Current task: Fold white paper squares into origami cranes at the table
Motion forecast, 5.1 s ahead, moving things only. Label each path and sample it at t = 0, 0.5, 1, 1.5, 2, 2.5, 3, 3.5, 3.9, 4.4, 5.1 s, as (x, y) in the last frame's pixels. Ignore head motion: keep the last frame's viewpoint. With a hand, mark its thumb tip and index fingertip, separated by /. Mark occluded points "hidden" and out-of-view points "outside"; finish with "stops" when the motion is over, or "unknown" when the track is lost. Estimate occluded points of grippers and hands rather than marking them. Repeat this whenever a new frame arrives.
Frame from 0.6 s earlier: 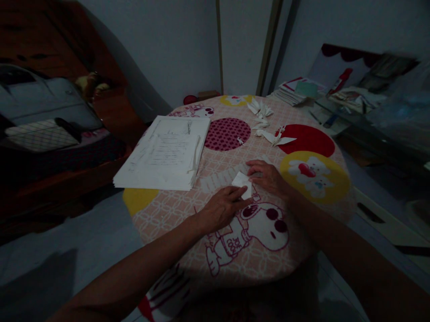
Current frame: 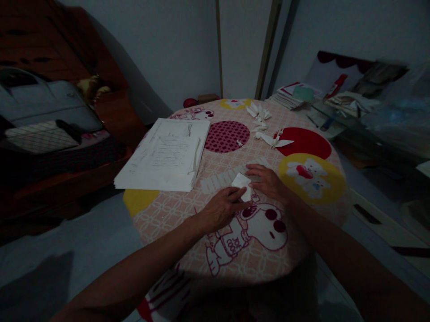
folded white origami paper: (243, 184) (243, 186) (244, 188) (237, 175) (237, 179) (241, 190) (242, 195) stops
left hand: (238, 208)/(252, 205) (236, 210)/(252, 210) (237, 207)/(246, 196) (237, 178)/(237, 179) (234, 174)/(229, 181) (233, 185)/(228, 170) (234, 211)/(242, 201) (232, 211)/(241, 199) stops
right hand: (249, 185)/(245, 177) (248, 184)/(244, 178) (248, 183)/(248, 180) (245, 165)/(244, 167) (243, 172)/(244, 177) (246, 183)/(249, 189) (248, 195)/(247, 194) (248, 197)/(241, 196) (244, 192)/(244, 197) (244, 195)/(242, 200) (243, 198)/(243, 202)

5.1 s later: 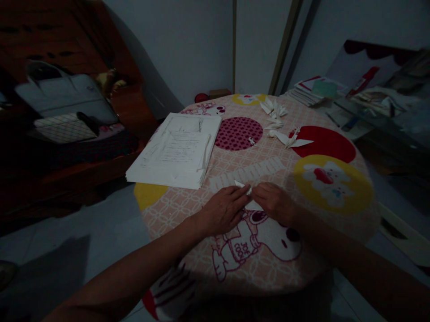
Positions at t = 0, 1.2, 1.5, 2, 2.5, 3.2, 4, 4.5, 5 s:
folded white origami paper: (250, 197) (248, 197) (250, 198) (254, 199) (253, 198) (253, 198) (252, 175) (249, 161) (246, 164)
left hand: (242, 214)/(253, 199) (238, 205)/(241, 182) (243, 211)/(252, 194) (243, 211)/(250, 199) (242, 210)/(250, 199) (250, 194)/(253, 188) (252, 172)/(240, 177) (247, 162)/(241, 167) (248, 166)/(244, 169)
right hand: (253, 200)/(253, 204) (254, 198)/(255, 203) (255, 200)/(253, 202) (269, 191)/(265, 196) (257, 192)/(261, 194) (258, 195)/(260, 192) (252, 166)/(255, 170) (252, 164)/(253, 172) (251, 169)/(253, 178)

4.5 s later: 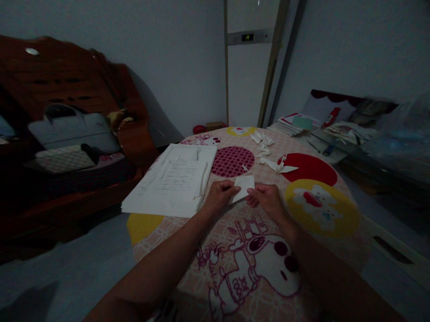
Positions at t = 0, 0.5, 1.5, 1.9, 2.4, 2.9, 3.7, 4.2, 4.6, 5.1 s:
folded white origami paper: (243, 187) (241, 190) (242, 192) (243, 192) (246, 192) (246, 191) (243, 192) (243, 192) (243, 192) (245, 196)
left hand: (242, 188)/(237, 193) (243, 192)/(239, 195) (244, 192)/(246, 191) (245, 192)/(240, 193) (245, 193)/(244, 179) (245, 192)/(243, 186) (243, 193)/(242, 192) (244, 196)/(242, 196) stops
right hand: (247, 190)/(248, 198) (246, 195)/(248, 204) (248, 197)/(247, 200) (250, 196)/(253, 203) (253, 197)/(250, 205) (253, 196)/(255, 205) (251, 195)/(244, 197) (252, 197)/(244, 197) (250, 195)/(246, 196) (247, 197)/(248, 182)

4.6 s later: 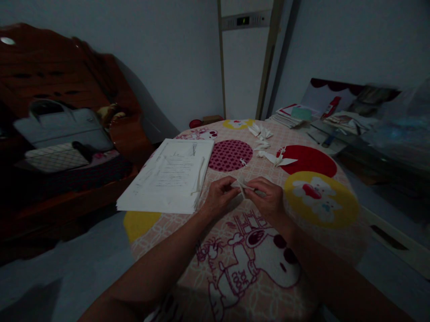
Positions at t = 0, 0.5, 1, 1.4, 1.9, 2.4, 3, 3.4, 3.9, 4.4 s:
folded white origami paper: (241, 186) (243, 190) (244, 192) (244, 191) (244, 190) (241, 192) (244, 194) (239, 189) (241, 184) (244, 182)
right hand: (248, 189)/(244, 190) (245, 191)/(246, 176) (245, 190)/(250, 191) (245, 190)/(252, 192) (245, 188)/(250, 191) (244, 189)/(246, 192) (248, 185)/(251, 195) (243, 189)/(247, 197) (243, 188)/(245, 199) (247, 184)/(248, 194)

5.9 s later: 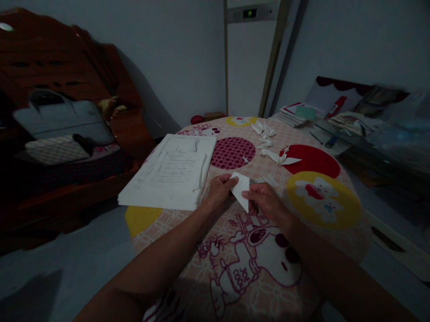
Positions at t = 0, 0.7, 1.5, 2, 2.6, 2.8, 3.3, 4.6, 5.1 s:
folded white origami paper: (241, 189) (235, 184) (233, 182) (235, 177) (235, 177) (238, 176) stops
left hand: (241, 179)/(237, 185) (232, 171)/(227, 179) (226, 167)/(221, 176) (238, 175)/(233, 183) (234, 171)/(230, 184) (233, 170)/(234, 183) (236, 172)/(237, 185) (240, 176)/(240, 174) (242, 181)/(236, 174)
right hand: (242, 193)/(246, 203) (239, 197)/(244, 206) (242, 197)/(247, 204) (239, 195)/(244, 204) (241, 191)/(241, 187) (241, 191)/(242, 175) (243, 190)/(243, 177) (248, 187)/(247, 190) (245, 190)/(242, 195)

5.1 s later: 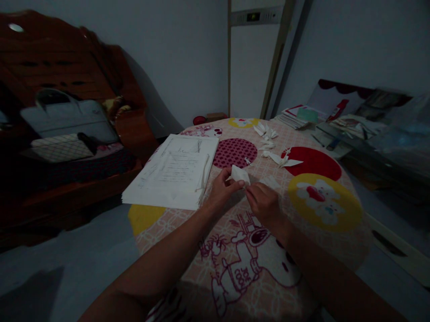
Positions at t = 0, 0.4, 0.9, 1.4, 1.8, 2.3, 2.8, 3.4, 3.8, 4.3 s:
folded white origami paper: (241, 176) (241, 176) (244, 179) stops
right hand: (247, 191)/(244, 195) (247, 191)/(243, 193) (253, 189)/(247, 176) (252, 189)/(251, 171) (254, 187)/(254, 169) (251, 187)/(254, 169) (250, 187)/(253, 170) (251, 188)/(252, 170) (252, 188)/(252, 171) (252, 188)/(249, 178)

